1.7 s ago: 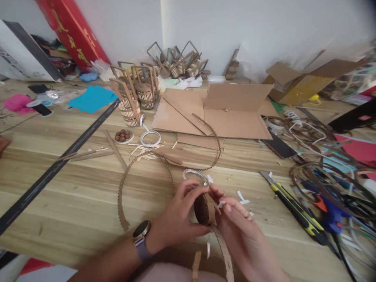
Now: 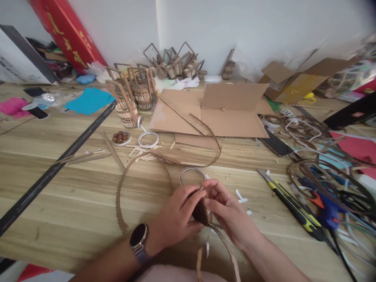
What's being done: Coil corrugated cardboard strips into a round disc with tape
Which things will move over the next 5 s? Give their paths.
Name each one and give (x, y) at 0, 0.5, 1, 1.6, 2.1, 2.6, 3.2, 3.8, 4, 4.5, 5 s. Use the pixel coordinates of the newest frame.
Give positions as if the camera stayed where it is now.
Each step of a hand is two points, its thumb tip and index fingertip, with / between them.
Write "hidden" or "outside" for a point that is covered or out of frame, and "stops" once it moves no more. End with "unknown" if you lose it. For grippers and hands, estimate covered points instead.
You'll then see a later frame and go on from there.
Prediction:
coiled corrugated cardboard disc: (201, 211) (196, 199) (196, 200) (196, 202) stops
corrugated cardboard strip: (231, 254) (229, 253) (234, 244) (234, 243) (235, 243) (236, 246) (235, 246) (235, 247) (236, 247) (236, 248) (237, 251)
left hand: (207, 222)/(208, 193) (205, 212)/(197, 181) (196, 212)/(198, 183) (197, 217)/(199, 185) (199, 219)/(200, 187) (198, 218)/(201, 188) (199, 218)/(200, 186) (196, 217)/(199, 187) (196, 218)/(199, 188) (195, 216)/(198, 186) (196, 217)/(201, 188)
right hand: (204, 198)/(203, 186) (197, 206)/(200, 182) (207, 195)/(205, 201) (207, 196)/(204, 202) (209, 197)/(206, 204) (210, 197)/(206, 203) (209, 195)/(204, 201) (209, 197)/(203, 201) (209, 196)/(204, 202) (208, 199)/(205, 202) (210, 197)/(210, 206)

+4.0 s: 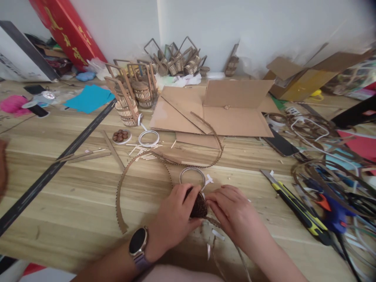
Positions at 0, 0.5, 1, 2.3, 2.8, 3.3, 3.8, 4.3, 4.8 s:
coiled corrugated cardboard disc: (199, 205) (198, 203) (200, 205) (199, 189) (205, 183) (194, 194) (182, 206) (184, 207) (218, 184)
corrugated cardboard strip: (239, 251) (239, 252) (240, 256) (237, 210) (245, 195) (238, 208) (230, 221) (235, 228) (273, 236)
small cardboard and stick basket with handle: (128, 110) (128, 110) (128, 110) (128, 110) (128, 110) (125, 96) (243, 135) (248, 141) (250, 144)
left hand: (197, 220)/(200, 189) (196, 217)/(199, 186) (197, 218)/(202, 189) (207, 212)/(189, 175) (123, 88)/(120, 86) (110, 35)/(116, 39) (286, 26)/outside (345, 104)/(346, 103) (274, 142)/(269, 122)
right hand: (210, 197)/(205, 203) (210, 200)/(206, 204) (212, 199)/(211, 208) (205, 203)/(202, 207) (211, 193)/(212, 208) unknown

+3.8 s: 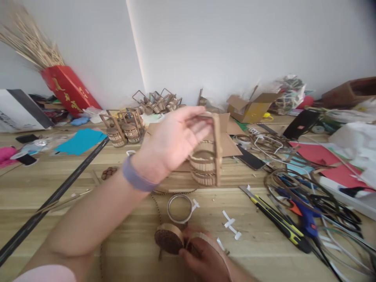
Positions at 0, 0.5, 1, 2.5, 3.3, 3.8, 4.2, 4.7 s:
coiled corrugated cardboard disc: (169, 238) (170, 238) (197, 207) (186, 210) (182, 218) (175, 220) (180, 230) (183, 239)
corrugated cardboard strip: (215, 245) (219, 251) (246, 249) (242, 230) (232, 240) (229, 246) (228, 244) (226, 235)
small cardboard and stick basket with handle: (205, 161) (216, 163) (224, 165) stops
left hand: (195, 111)/(206, 107) (257, 134)/(254, 135) (216, 166)/(213, 152) (185, 204)/(189, 200) (170, 198)/(175, 214) (169, 195)/(165, 212) (180, 202)/(174, 220) (184, 207)/(176, 224)
right hand: (182, 251)/(180, 256) (184, 251)/(183, 258) (199, 213)/(200, 228) (197, 209)/(204, 229) (190, 221)/(193, 242) (196, 228)/(194, 230) stops

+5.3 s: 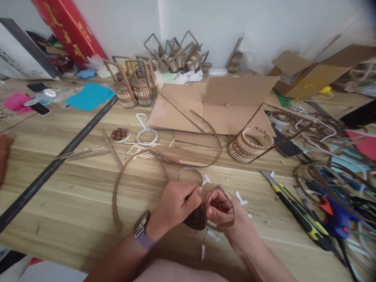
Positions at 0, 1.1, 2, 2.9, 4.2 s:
coiled corrugated cardboard disc: (196, 215) (201, 201) (202, 202) (203, 195) (206, 197)
corrugated cardboard strip: (231, 206) (229, 189) (228, 193) (228, 185) hidden
left hand: (200, 190)/(190, 206) (199, 185)/(195, 199) (201, 189)/(195, 196) (195, 183)/(199, 185) (209, 195)/(204, 187)
right hand: (204, 208)/(205, 206) (208, 198)/(208, 194) (209, 197)/(213, 208) (213, 192)/(219, 211) (214, 195)/(216, 208)

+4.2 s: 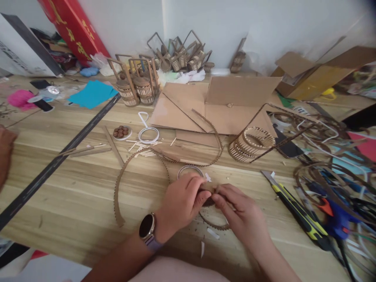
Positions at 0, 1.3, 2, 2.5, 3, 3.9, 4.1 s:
coiled corrugated cardboard disc: (207, 194) (202, 184) (333, 179) (265, 131) (254, 132) hidden (66, 146)
left hand: (210, 192)/(205, 185) (202, 192)/(207, 171) (210, 200)/(214, 175) (203, 197)/(211, 179) (205, 197)/(211, 183) unknown
right hand: (215, 193)/(216, 205) (208, 192)/(208, 193) (348, 182)/(352, 193) (279, 128)/(275, 129) unknown

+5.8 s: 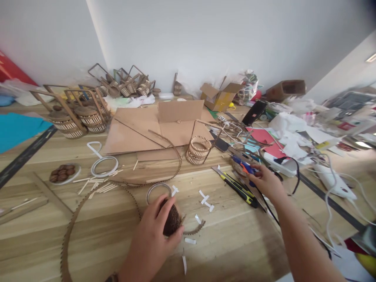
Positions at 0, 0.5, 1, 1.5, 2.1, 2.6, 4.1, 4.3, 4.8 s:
coiled corrugated cardboard disc: (171, 218) (171, 218) (171, 219) (172, 219) (142, 213) (156, 245) (175, 224) (178, 225) (166, 209)
thin white tape roll: (159, 193) (159, 193) (159, 193) (159, 193) (158, 196) (167, 204) (158, 193) (162, 191) (147, 185)
blue hot glue gun: (246, 166) (236, 162) (238, 167) (238, 167) (229, 168) stops
left hand: (172, 221)/(175, 199) (173, 223)/(175, 199) (173, 223)/(175, 200) (173, 225)/(175, 200) (150, 223)/(148, 192) (161, 280)/(174, 226) (180, 236)/(173, 210) (185, 240)/(177, 208) (174, 219)/(166, 192)
right hand: (243, 172)/(246, 167) (237, 167)/(240, 164) (237, 175)/(243, 172) (236, 173)/(242, 170) (171, 200)/(164, 203) (179, 199)/(171, 192) (176, 201)/(170, 201) (177, 199)/(174, 200) (187, 187)/(184, 190)

